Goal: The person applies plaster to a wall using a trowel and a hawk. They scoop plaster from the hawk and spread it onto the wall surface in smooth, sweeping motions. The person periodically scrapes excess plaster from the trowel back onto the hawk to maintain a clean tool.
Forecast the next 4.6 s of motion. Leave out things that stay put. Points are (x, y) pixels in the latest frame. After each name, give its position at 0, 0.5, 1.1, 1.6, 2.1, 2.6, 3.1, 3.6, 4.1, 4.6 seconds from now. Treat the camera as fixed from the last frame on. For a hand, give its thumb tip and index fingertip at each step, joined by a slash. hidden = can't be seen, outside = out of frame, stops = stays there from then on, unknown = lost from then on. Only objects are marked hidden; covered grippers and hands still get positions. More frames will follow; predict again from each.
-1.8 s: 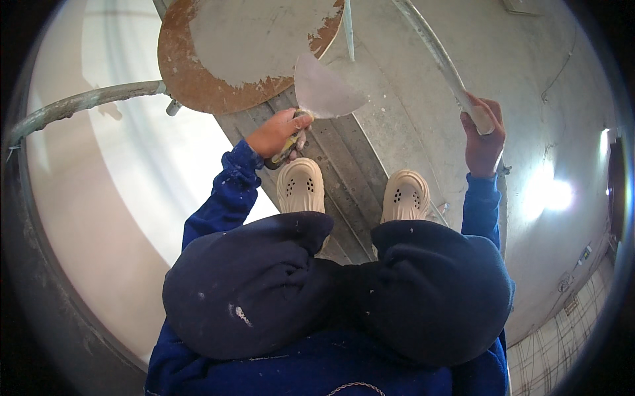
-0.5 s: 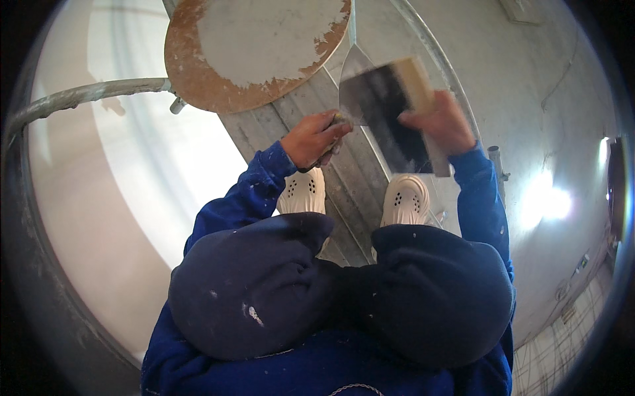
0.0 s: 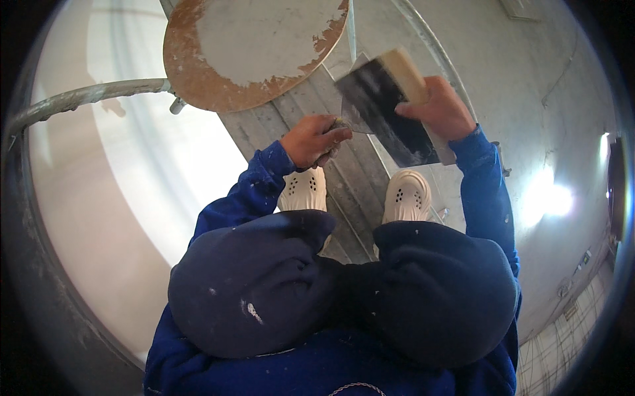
triangular putty knife with yellow-black handle: (348, 119) (336, 93) (331, 69) (336, 80) (330, 75) (344, 93) (341, 75) (340, 75) (352, 100) (344, 125)
wide rectangular scraper with wooden grip: (391, 110) (393, 134) (418, 135) (400, 135) (458, 109) (364, 71) (372, 118) (374, 121) (432, 85) (396, 123)
left hand: (347, 131)/(340, 141) (343, 112)/(340, 126) (333, 90)/(335, 102) (340, 101)/(336, 102) (337, 95)/(331, 100) (351, 115)/(346, 96) (333, 95)/(353, 101) (334, 100)/(352, 103) (338, 105)/(356, 126) (344, 114)/(357, 102)
right hand: (395, 120)/(407, 100) (409, 121)/(420, 110) (425, 129)/(430, 124) (413, 134)/(418, 127) (454, 117)/(460, 115) (394, 103)/(381, 70) (374, 145)/(359, 111) (369, 148)/(354, 114) (435, 107)/(427, 68) (396, 143)/(376, 113)

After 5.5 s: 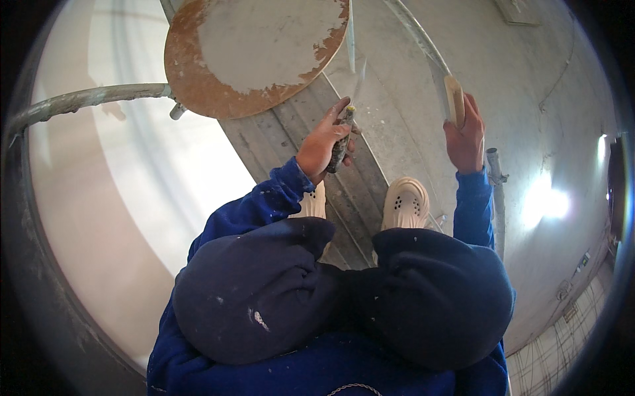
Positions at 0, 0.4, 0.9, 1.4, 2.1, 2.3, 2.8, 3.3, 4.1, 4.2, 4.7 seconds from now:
triangular putty knife with yellow-black handle: (353, 97) (361, 96) (366, 103) (377, 110) (327, 103) (312, 94) (338, 99) (371, 133) (372, 131) (371, 131) (374, 127)
wide rectangular scraper with wooden grip: (449, 97) (389, 133) (421, 110) (405, 78) (391, 114) (377, 96) (449, 109) (453, 114) (427, 125) stops
left hand: (348, 126)/(349, 104) (341, 129)/(356, 109) (344, 124)/(360, 111) (349, 130)/(363, 115) (356, 124)/(346, 116) (347, 119)/(334, 111) (337, 118)/(350, 128) (361, 143)/(358, 161) (357, 138)/(354, 163) (356, 136)/(354, 165) (359, 129)/(358, 162)
right hand: (455, 123)/(447, 86) (396, 149)/(373, 122) (440, 131)/(423, 100) (422, 100)/(410, 71) (389, 140)/(373, 114) (403, 153)/(405, 130) (448, 126)/(448, 119) (437, 137)/(444, 124) (403, 161)/(408, 142) stops

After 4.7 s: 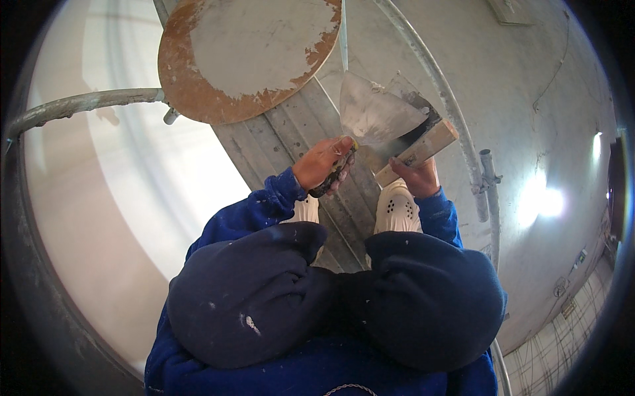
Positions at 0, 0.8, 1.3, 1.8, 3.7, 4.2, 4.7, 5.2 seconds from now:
triangular putty knife with yellow-black handle: (364, 132) (349, 109) (346, 110) (364, 126) (355, 126) (338, 111) (503, 101) (407, 27)
wide rectangular scraper with wooden grip: (413, 127) (424, 127) (472, 129) (448, 131) (415, 107) (383, 117) (255, 101) (268, 97)
left hand: (348, 134)/(348, 167) (334, 113)/(342, 143) (345, 128)/(344, 140) (359, 150)/(347, 140) (359, 152)/(365, 146) (348, 141)/(348, 127) (233, 116)/(237, 106) (272, 100)/(277, 100)
right hand: (392, 166)/(396, 141) (416, 156)/(426, 133) (475, 145)/(479, 137) (464, 139)/(463, 135) (395, 131)/(378, 125) (346, 176)/(342, 154) (480, 135)/(476, 114) (447, 63)/(426, 21)

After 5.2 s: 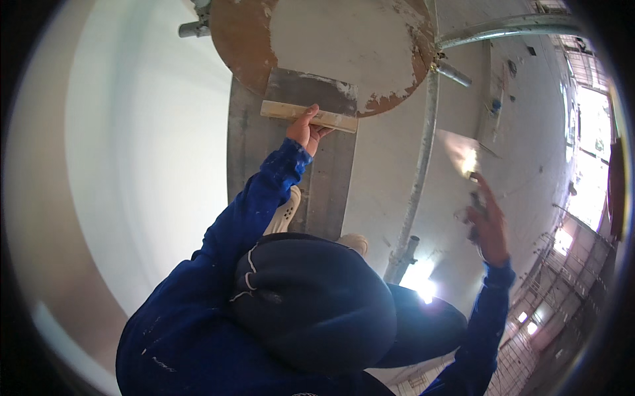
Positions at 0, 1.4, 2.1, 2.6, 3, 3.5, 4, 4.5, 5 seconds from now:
triangular putty knife with yellow-black handle: (469, 169) (364, 152) (365, 139) (354, 144) (367, 150) (376, 149) (379, 153) (376, 148) (366, 154)
wide rectangular scraper with wooden grip: (311, 100) (321, 124) stops
left hand: (314, 106)/(314, 108) (327, 140)/(324, 138) (326, 139)/(324, 139) (328, 138)/(323, 136) stops
right hand: (473, 209)/(480, 175) (362, 183)/(373, 156) (359, 170)/(371, 143) (352, 173)/(363, 145) (363, 180)/(372, 154) (375, 174)/(382, 148) (374, 179)/(381, 156) (372, 171)/(380, 147) (365, 180)/(371, 154)

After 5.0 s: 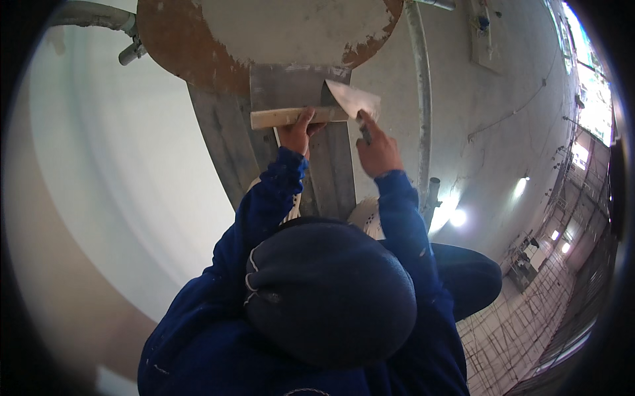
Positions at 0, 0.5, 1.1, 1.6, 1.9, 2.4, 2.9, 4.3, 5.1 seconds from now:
triangular putty knife with yellow-black handle: (358, 113) (368, 110) (362, 110) (362, 105) (361, 102) (384, 102) (371, 107) (409, 135) (408, 131)
wide rectangular scraper with wooden grip: (300, 96) (302, 95) (308, 92) (308, 90) (307, 90) (281, 76) (267, 53) (333, 106) (354, 133)
left hand: (311, 108)/(302, 104) (315, 111)/(305, 101) (324, 109)/(319, 103) (322, 108)/(317, 101) (321, 107)/(315, 100) (289, 95)/(285, 91) (272, 79)/(267, 74) (323, 97)/(318, 96) (348, 134)/(345, 127)
right hand: (365, 142)/(364, 111) (371, 138)/(373, 107) (362, 142)/(364, 119) (358, 142)/(357, 123) (358, 136)/(360, 113) (388, 138)/(385, 109) (376, 161)/(373, 117) (422, 184)/(420, 139) (414, 179)/(417, 136)

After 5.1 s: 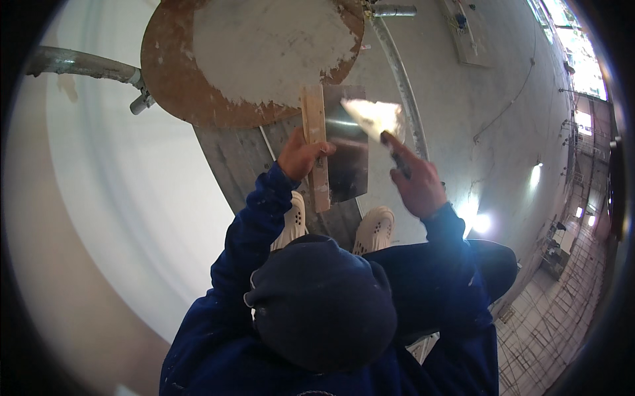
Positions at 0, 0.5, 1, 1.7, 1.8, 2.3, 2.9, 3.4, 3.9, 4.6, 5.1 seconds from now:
triangular putty knife with yellow-black handle: (382, 132) (380, 127) (381, 134) (398, 115) (421, 112) (387, 143) (413, 135) (424, 144) (517, 136) (454, 156) (438, 161)
wide rectangular scraper with wooden grip: (335, 145) (340, 153) (336, 139) (346, 149) (340, 141) (317, 103) (308, 95) (295, 94) (372, 77) (400, 91) (378, 69)
left hand: (329, 146)/(328, 142) (337, 156)/(330, 144) (333, 147)/(330, 141) (341, 158)/(337, 157) (339, 153)/(334, 153) (320, 118)/(314, 112) (311, 117)/(298, 111) (292, 108)/(276, 103) (337, 72)/(343, 56) (381, 87)/(377, 74) (361, 84)/(349, 66)
right hand: (398, 174)/(391, 134) (391, 167)/(389, 128) (392, 176)/(391, 134) (396, 155)/(399, 118) (418, 150)/(422, 115) (394, 190)/(394, 149) (413, 187)/(415, 142) (434, 188)/(445, 146) (500, 162)/(510, 137) (433, 179)/(436, 160) (430, 182)/(428, 174)

